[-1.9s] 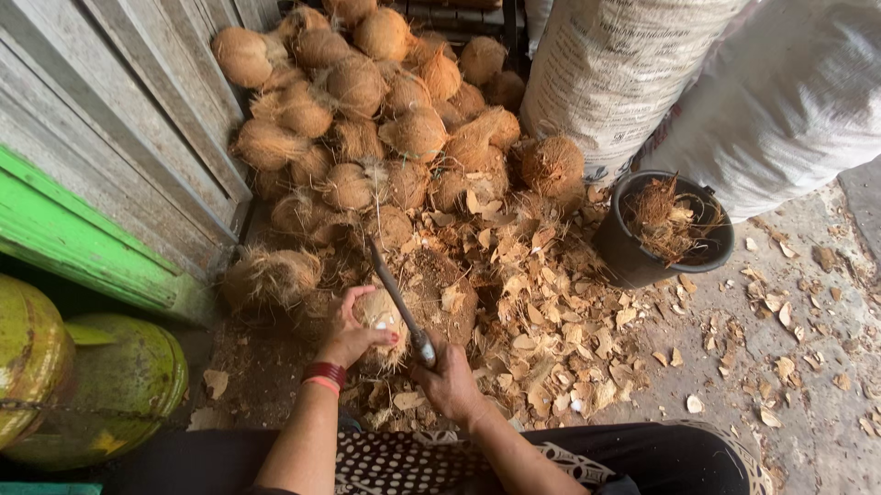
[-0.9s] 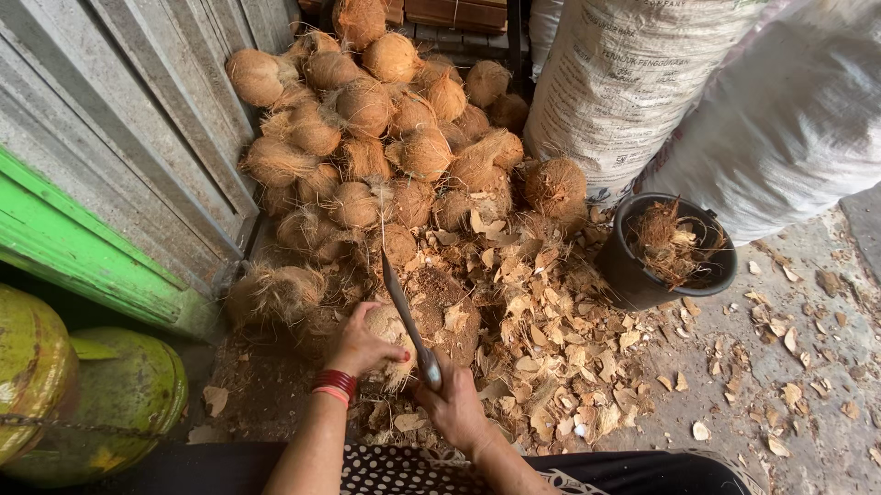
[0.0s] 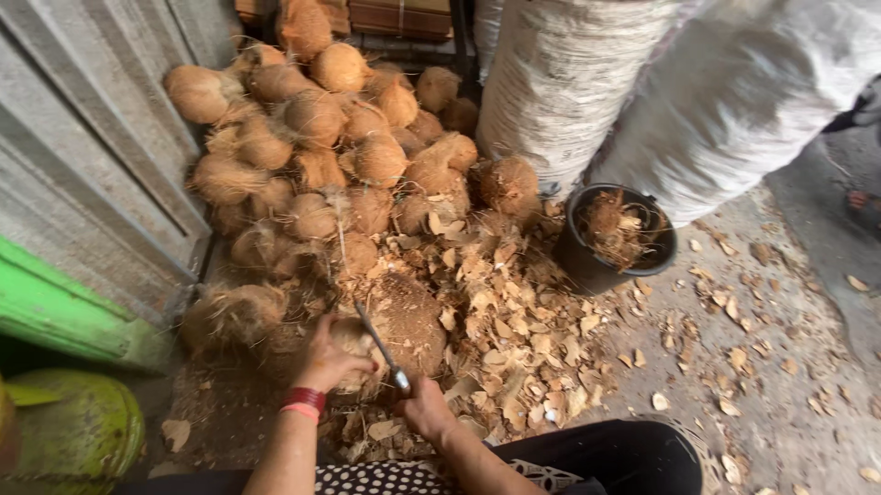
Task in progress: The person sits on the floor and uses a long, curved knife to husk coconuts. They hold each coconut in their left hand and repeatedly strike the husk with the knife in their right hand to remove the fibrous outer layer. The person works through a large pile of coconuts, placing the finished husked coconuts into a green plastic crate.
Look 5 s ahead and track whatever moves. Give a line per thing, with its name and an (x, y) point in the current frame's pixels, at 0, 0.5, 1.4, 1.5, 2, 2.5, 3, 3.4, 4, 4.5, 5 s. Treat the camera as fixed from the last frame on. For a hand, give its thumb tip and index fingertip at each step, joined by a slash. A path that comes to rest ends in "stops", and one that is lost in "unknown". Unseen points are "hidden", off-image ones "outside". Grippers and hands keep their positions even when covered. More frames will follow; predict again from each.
long curved knife: (383, 349) (392, 328) (420, 318) (413, 299) (385, 353) (399, 338) (399, 343) (377, 347) (392, 342) (364, 329) (370, 337)
left hand: (374, 371)/(333, 315) (370, 365)/(337, 311) (363, 378)/(343, 318) (363, 379)/(343, 318) (353, 390)/(328, 325) (351, 376)/(332, 312) (347, 377)/(333, 314) (350, 381)/(342, 313) (369, 375)/(329, 308) stops
right hand: (399, 408)/(392, 402) (396, 398)/(397, 392) (409, 373)/(409, 373) (406, 372)/(412, 369) (402, 399)/(397, 403) (392, 395)/(393, 386) (390, 398)/(393, 387) (399, 397)/(392, 394) (403, 393)/(404, 392) (383, 391)/(380, 390) (390, 395)/(386, 394)

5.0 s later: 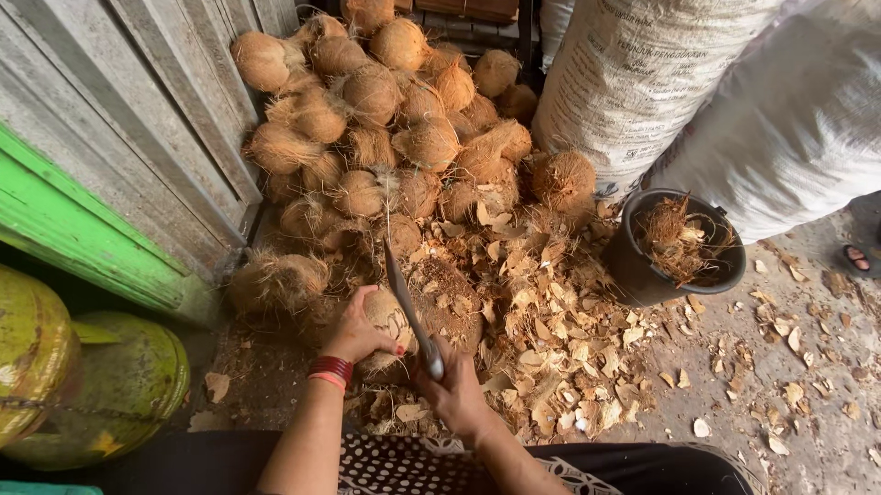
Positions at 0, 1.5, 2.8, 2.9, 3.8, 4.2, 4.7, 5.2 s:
long curved knife: (412, 316) (397, 331) (367, 339) (409, 334) (430, 306) (426, 327) (421, 321) (436, 318)
left hand: (401, 353)/(377, 290) (390, 355)/(376, 288) (392, 336)/(378, 281) (399, 343)/(379, 277) (403, 349)/(378, 290) (396, 353)/(370, 291) (402, 363)/(374, 290) (390, 367)/(376, 295)
right hand: (427, 375)/(423, 374) (422, 383)/(411, 368) (408, 385)/(403, 376) (416, 380)/(413, 369) (433, 377)/(437, 377) (436, 371)/(430, 380) (429, 377)/(425, 372) (433, 369)/(428, 375)

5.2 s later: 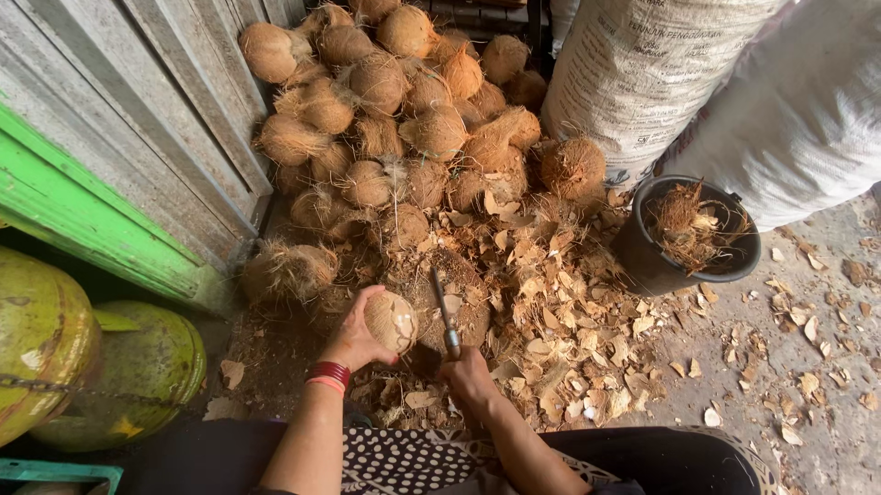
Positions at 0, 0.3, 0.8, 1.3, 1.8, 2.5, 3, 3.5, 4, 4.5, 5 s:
long curved knife: (445, 313) (414, 321) (410, 326) (417, 321) (398, 308) (417, 307) (419, 320) (431, 302) (466, 319) (465, 327) (467, 318)
pale partly shelled coconut: (390, 323) (390, 321) (386, 322) (389, 316) (384, 322) (391, 312) (393, 314) (402, 319) (401, 325) (400, 316) (407, 310)
left hand: (399, 363)/(384, 291) (393, 363)/(385, 289) (409, 350)/(374, 293) (394, 354)/(381, 284) (411, 342)/(379, 286) (428, 339)/(383, 289) (422, 349)/(382, 295) (420, 350)/(388, 290) (413, 362)/(394, 299) (418, 359)/(396, 284) (424, 345)/(407, 284)
right hand: (441, 364)/(437, 370) (440, 376)/(429, 370) (439, 373)/(432, 365) (443, 369)/(431, 363) (420, 372)/(417, 360) (439, 365)/(437, 362) (444, 371)/(436, 370) (443, 368)/(446, 367) (474, 370)/(472, 371) (481, 384)/(482, 377) (472, 364)/(477, 363)

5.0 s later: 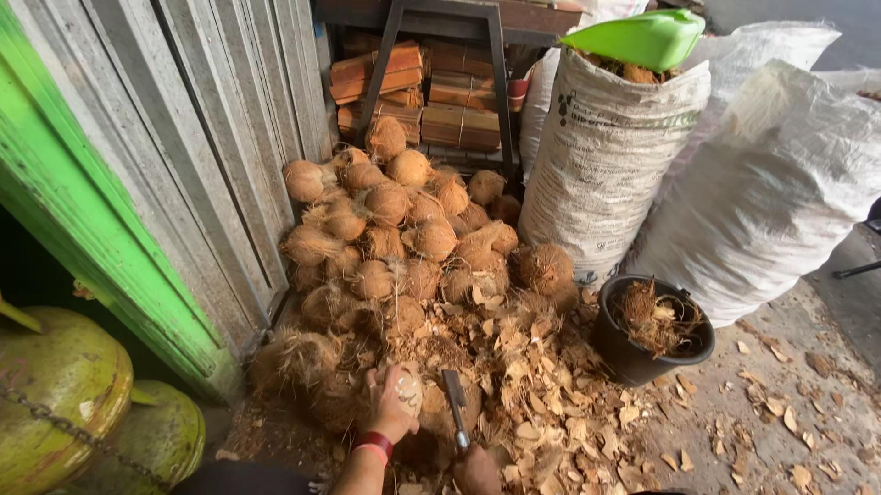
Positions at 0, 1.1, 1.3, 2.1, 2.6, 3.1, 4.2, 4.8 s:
long curved knife: (456, 408) (383, 409) (454, 405) (402, 395) (420, 383) (443, 372) (425, 388) (426, 397)
left hand: (415, 428)/(400, 369) (413, 405)/(387, 360) (403, 430)/(384, 374) (409, 422)/(392, 383) (405, 424)/(389, 370) (404, 416)/(379, 369) (409, 429)/(391, 372) (415, 409)/(372, 373)
right hand: (462, 456)/(467, 456) (417, 453)/(417, 449) (441, 452)/(440, 455) (428, 453)/(417, 444) (432, 455)/(428, 448) (436, 437)/(438, 437) (430, 453)/(432, 449) (427, 453)/(428, 446)

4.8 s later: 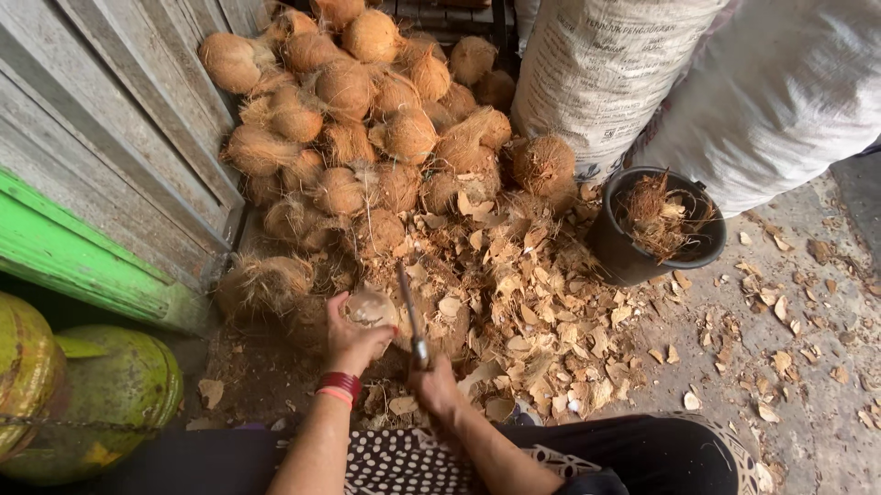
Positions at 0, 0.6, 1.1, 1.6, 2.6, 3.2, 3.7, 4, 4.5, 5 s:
long curved knife: (412, 316) (407, 315) (426, 308) (435, 316) (435, 323) (414, 326) (371, 317) (427, 325) (425, 314) (417, 313)
left hand: (399, 330)/(349, 293) (402, 355)/(359, 295) (400, 354)/(373, 289) (399, 357)/(376, 285) (387, 357)/(372, 294) (386, 359)/(367, 298) (397, 358)/(364, 295) (392, 354)/(365, 289) (380, 357)/(358, 297) (389, 357)/(364, 296)
right hand: (414, 373)/(415, 367) (427, 374)/(419, 374) (430, 369)/(430, 364) (438, 366)/(433, 367) (428, 381)/(432, 377) (417, 384)/(418, 384) (412, 380)/(417, 375) (425, 372)/(424, 377) (416, 380)/(419, 373) (417, 375)/(416, 368)

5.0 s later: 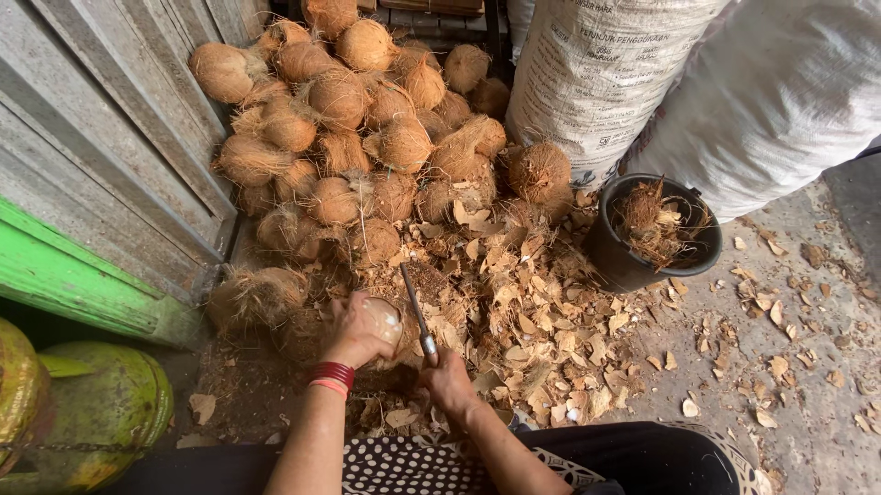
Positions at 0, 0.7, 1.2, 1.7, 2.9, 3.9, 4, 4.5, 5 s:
long curved knife: (418, 315) (392, 309) (419, 291) (423, 314) (415, 324) (373, 320) (394, 338) (399, 330) (394, 303)
pale partly shelled coconut: (376, 326) (376, 329) (370, 325) (360, 312) (383, 333) (375, 331) (366, 331) (370, 328) (369, 316)
left hand: (390, 360)/(364, 298) (386, 359)/(362, 287) (388, 355)/(364, 296) (383, 329)/(332, 307) (399, 370)/(380, 305) (394, 368)/(355, 301) (395, 360)/(355, 298) (377, 369)/(358, 296) (391, 355)/(357, 293)

